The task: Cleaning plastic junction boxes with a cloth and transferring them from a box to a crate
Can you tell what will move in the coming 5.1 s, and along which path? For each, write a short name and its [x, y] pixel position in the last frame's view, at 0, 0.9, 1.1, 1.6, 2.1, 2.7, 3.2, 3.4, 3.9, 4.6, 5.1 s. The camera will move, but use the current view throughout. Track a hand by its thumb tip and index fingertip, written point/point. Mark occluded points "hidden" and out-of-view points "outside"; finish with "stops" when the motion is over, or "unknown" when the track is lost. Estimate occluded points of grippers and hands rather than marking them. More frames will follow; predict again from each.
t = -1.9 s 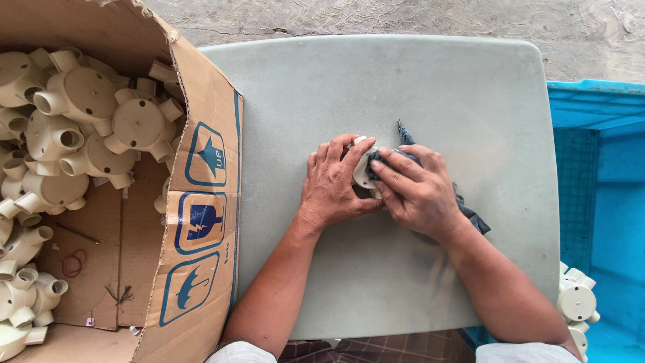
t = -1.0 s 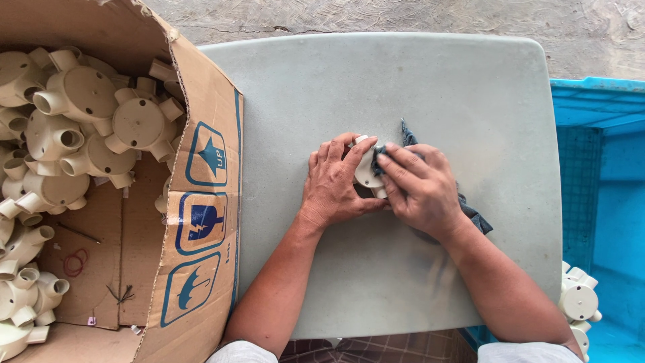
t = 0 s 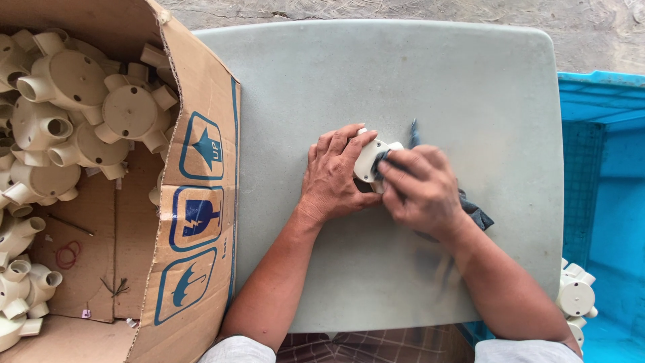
left hand: [383, 199]/[374, 134] [380, 197]/[370, 142] [375, 211]/[378, 148] [383, 205]/[381, 145] [386, 205]/[375, 143] [385, 199]/[375, 144] [383, 188]/[372, 135] [381, 186]/[371, 134] [381, 190]/[368, 130] stops
right hand: [382, 179]/[378, 167] [390, 191]/[388, 191] [398, 179]/[396, 178] [381, 187]/[382, 186] [387, 177]/[386, 171] [392, 167]/[389, 159] [381, 175]/[382, 156] [380, 177]/[381, 157] [384, 170]/[380, 153] [380, 182]/[367, 168] [386, 172]/[375, 160]

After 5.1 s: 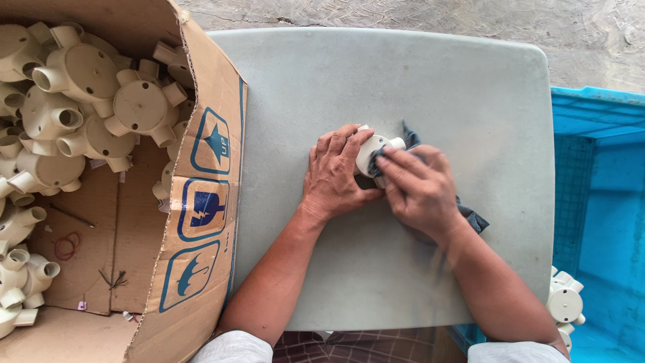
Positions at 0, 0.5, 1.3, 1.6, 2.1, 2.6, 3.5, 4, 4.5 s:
white plastic junction box: [374, 155] [378, 165] [377, 172] [377, 168] [378, 163] stops
dark blue cloth: [425, 182] [429, 179] [428, 183] [428, 185] [426, 189] [429, 188] [428, 197] stops
left hand: [381, 195]/[371, 134] [374, 204]/[380, 135] [373, 213]/[382, 141] [379, 204]/[377, 135] [379, 200]/[377, 139] [380, 189]/[374, 131] [372, 191]/[384, 135] [373, 184]/[376, 144] [377, 186]/[378, 146]
right hand: [386, 174]/[375, 162] [394, 166]/[388, 153] [388, 173]/[380, 164] [391, 175]/[382, 167] [382, 188]/[376, 183] [396, 178]/[390, 170] [384, 185]/[388, 187] [401, 180]/[401, 177] [402, 182]/[401, 176]

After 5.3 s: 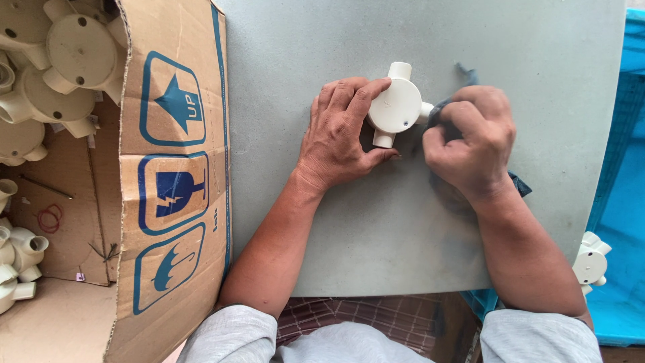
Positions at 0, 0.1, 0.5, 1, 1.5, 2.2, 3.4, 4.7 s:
left hand: [395, 156]/[388, 80] [400, 152]/[386, 74] [389, 153]/[393, 75] [384, 149]/[393, 75] [385, 147]/[393, 75] [385, 148]/[393, 75] [381, 139]/[373, 87] [386, 151]/[392, 84]
right hand: [441, 124]/[441, 125] [438, 132]/[440, 131] [410, 135]/[410, 130] [406, 153]/[403, 151] [400, 147]/[394, 144] [406, 136]/[403, 134] [425, 131]/[430, 129] [411, 130]/[414, 110]

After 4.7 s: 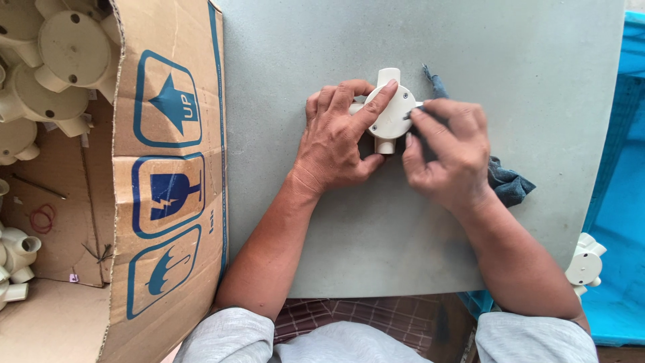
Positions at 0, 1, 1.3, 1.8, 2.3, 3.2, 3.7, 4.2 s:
white plastic junction box: [389, 111] [390, 102] [389, 102] [382, 99] [377, 109] [385, 109] [391, 108] [389, 104]
dark blue cloth: [462, 153] [457, 158] [460, 160] [455, 154] [455, 154] [458, 158] [457, 165] [457, 168]
left hand: [385, 152]/[393, 85] [386, 155]/[388, 76] [397, 153]/[386, 79] [401, 137]/[371, 77] [385, 132]/[385, 91] [378, 152]/[391, 85] [391, 152]/[391, 87] [396, 147]/[387, 81]
right hand: [411, 131]/[414, 111] [417, 140]/[415, 141] [405, 154]/[396, 149] [397, 146]/[399, 121] [413, 136]/[403, 133] [424, 137]/[425, 133] [428, 126]/[435, 128] [403, 151]/[404, 144]

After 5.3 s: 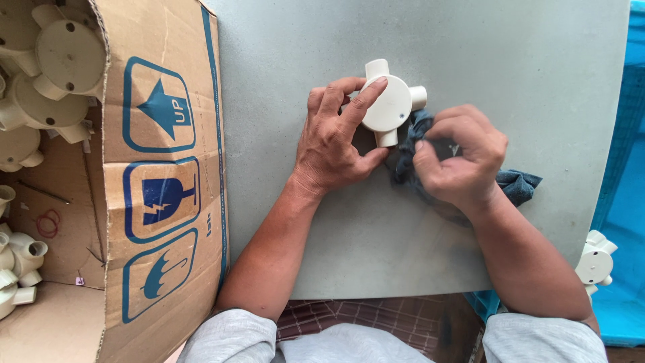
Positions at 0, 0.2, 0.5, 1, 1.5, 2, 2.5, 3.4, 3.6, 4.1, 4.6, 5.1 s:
white plastic junction box: [385, 103] [390, 99] [390, 114] [390, 133] [394, 136] [391, 138] [395, 128] stops
dark blue cloth: [451, 168] [452, 158] [450, 157] [458, 155] [460, 165] [457, 170] [457, 171] [456, 175] [456, 177] [456, 176] [454, 175] [450, 175]
left hand: [390, 151]/[383, 79] [396, 148]/[380, 93] [371, 114]/[383, 98] [377, 166]/[386, 98] [384, 163]/[388, 106] [387, 170]/[406, 120] [395, 169]/[397, 102] [395, 163]/[394, 97] [389, 168]/[395, 98] [391, 166]/[395, 96] [393, 168]/[394, 97] [382, 169]/[389, 86]
right hand: [420, 135]/[429, 140] [428, 134]/[435, 131] [412, 125]/[416, 120] [410, 126]/[406, 120] [416, 135]/[416, 135] [407, 151]/[408, 154] [404, 143]/[410, 148] [390, 153]/[400, 158] [410, 134]/[421, 138] [409, 137]/[418, 144] [392, 151]/[401, 159] [404, 137]/[408, 138]

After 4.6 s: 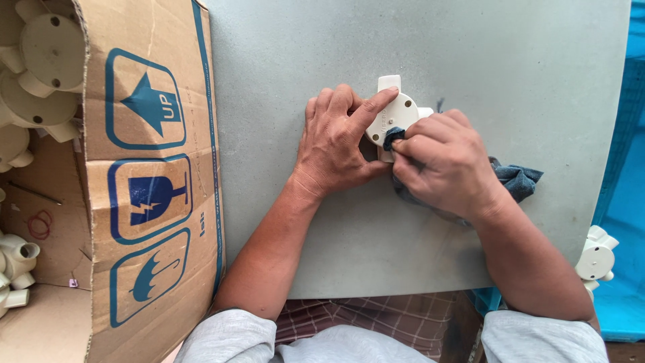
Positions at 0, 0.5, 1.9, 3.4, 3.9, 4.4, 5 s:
white plastic junction box: [391, 119] [395, 120] [401, 124] [423, 246] outside outside outside
dark blue cloth: [453, 171] [449, 171] [453, 166] [451, 191] stops
left hand: [391, 164]/[392, 91] [380, 165]/[386, 79] [390, 168]/[387, 98] [412, 297]/[408, 213] outside outside outside
right hand: [390, 147]/[399, 155] [403, 132]/[407, 134] [425, 130]/[423, 119] [453, 264]/[465, 239] outside outside outside

